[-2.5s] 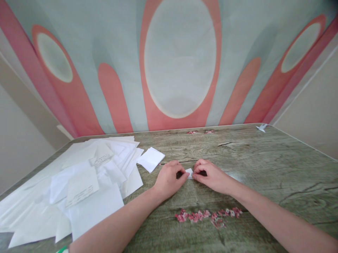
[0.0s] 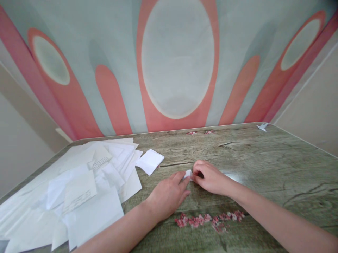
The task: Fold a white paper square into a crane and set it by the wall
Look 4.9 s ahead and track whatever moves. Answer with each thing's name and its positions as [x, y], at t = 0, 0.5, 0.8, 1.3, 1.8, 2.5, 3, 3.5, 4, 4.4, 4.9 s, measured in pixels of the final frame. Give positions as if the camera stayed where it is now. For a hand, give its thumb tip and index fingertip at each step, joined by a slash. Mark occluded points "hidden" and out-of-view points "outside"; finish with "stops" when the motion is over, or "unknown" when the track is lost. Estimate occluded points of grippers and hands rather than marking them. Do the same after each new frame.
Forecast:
right hand: [193, 176]/[196, 180] [205, 184]/[191, 180] [204, 187]/[191, 180] stops

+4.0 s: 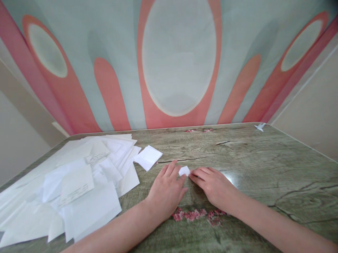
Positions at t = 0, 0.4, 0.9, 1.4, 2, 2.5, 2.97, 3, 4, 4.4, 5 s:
left hand: [187, 188]/[187, 177] [185, 186]/[184, 177] [185, 187]/[186, 175] [189, 190]/[187, 176] [185, 182]/[184, 171] [183, 180]/[186, 169] [183, 181]/[188, 171] [183, 181]/[188, 173] [181, 184]/[188, 176] [185, 190]/[189, 177] [185, 190]/[188, 177]
right hand: [199, 182]/[189, 177] [199, 183]/[189, 177] [199, 183]/[189, 177] [199, 183]/[189, 178] [200, 185]/[187, 177] [198, 181]/[188, 175] [193, 177]/[190, 178] [192, 176]/[190, 178] [188, 171]/[189, 174] stops

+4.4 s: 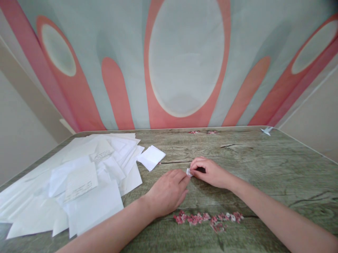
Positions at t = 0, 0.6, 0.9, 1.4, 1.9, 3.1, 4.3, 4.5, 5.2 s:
small folded white origami paper: [189, 173] [189, 172] [190, 172] [190, 172] [189, 172] [190, 171] [191, 171] [191, 171] [193, 166]
left hand: [188, 193]/[192, 179] [188, 193]/[191, 179] [188, 192]/[191, 180] [189, 192]/[192, 177] [190, 192]/[193, 178] [192, 192]/[193, 179] [183, 180]/[187, 181] [188, 177]/[187, 169] [193, 169]/[187, 160]
right hand: [191, 172]/[193, 176] [192, 171]/[194, 173] [193, 171]/[195, 173] [192, 171]/[194, 172] [192, 171]/[194, 172] [195, 170]/[196, 165] [192, 169]/[195, 163] [192, 169]/[195, 167] [193, 167]/[194, 166]

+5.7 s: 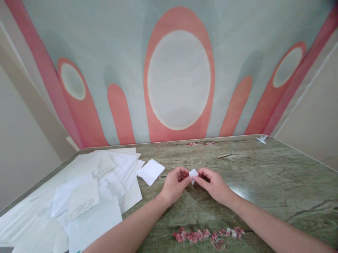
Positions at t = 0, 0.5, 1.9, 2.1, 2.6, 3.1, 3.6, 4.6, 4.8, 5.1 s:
small folded white origami paper: [193, 176] [193, 178] [194, 182] [194, 182] [194, 180] [193, 181] [191, 180] [193, 175] [192, 176] [192, 173]
left hand: [194, 178]/[190, 175] [193, 177]/[190, 180] [194, 178]/[194, 182] [194, 178]/[194, 182] [194, 178]/[194, 181] [193, 177]/[192, 179] [193, 176]/[189, 176] [192, 175]/[191, 173] [189, 174]/[192, 170] [188, 172]/[191, 169]
right hand: [195, 177]/[195, 180] [194, 179]/[195, 185] [196, 178]/[196, 179] [196, 179]/[197, 183] [197, 181]/[197, 181] [197, 181]/[194, 180] [194, 179]/[195, 185] [197, 174]/[197, 180] [197, 174]/[196, 177] [197, 176]/[195, 170]

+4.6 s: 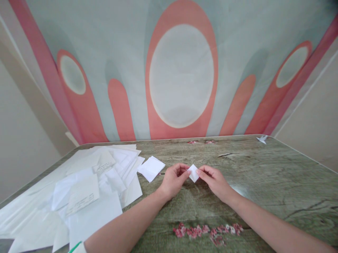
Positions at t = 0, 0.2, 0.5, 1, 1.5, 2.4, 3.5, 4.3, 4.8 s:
left hand: [192, 172]/[191, 170] [190, 171]/[192, 167] [188, 169]/[192, 166] [189, 168]/[192, 166] [190, 169]/[192, 167] [195, 179]/[194, 169] [192, 180]/[194, 176] [190, 179]/[195, 177] [189, 178]/[193, 177]
right hand: [197, 171]/[197, 178] [197, 171]/[196, 175] [197, 173]/[195, 168] [197, 175]/[194, 169] [198, 174]/[195, 169] [197, 175]/[196, 168] [199, 178]/[196, 175] [197, 178]/[198, 178] [197, 179]/[198, 180]

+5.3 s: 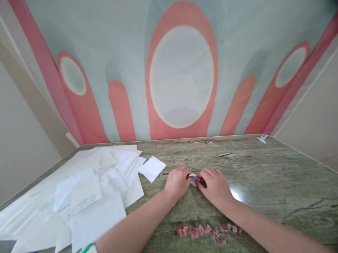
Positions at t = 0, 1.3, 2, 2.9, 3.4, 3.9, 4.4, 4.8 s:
left hand: [190, 178]/[194, 177] [193, 178]/[195, 173] [191, 179]/[196, 174] [195, 178]/[198, 176] [196, 178]/[199, 178] [196, 179]/[199, 179] [197, 181]/[198, 180] [200, 182]/[199, 180]
right hand: [198, 179]/[200, 181] [199, 178]/[197, 178] [198, 176]/[193, 176] [199, 176]/[194, 177] [199, 176]/[195, 177] [200, 176]/[197, 177] [200, 177]/[198, 180] [201, 178]/[199, 181]

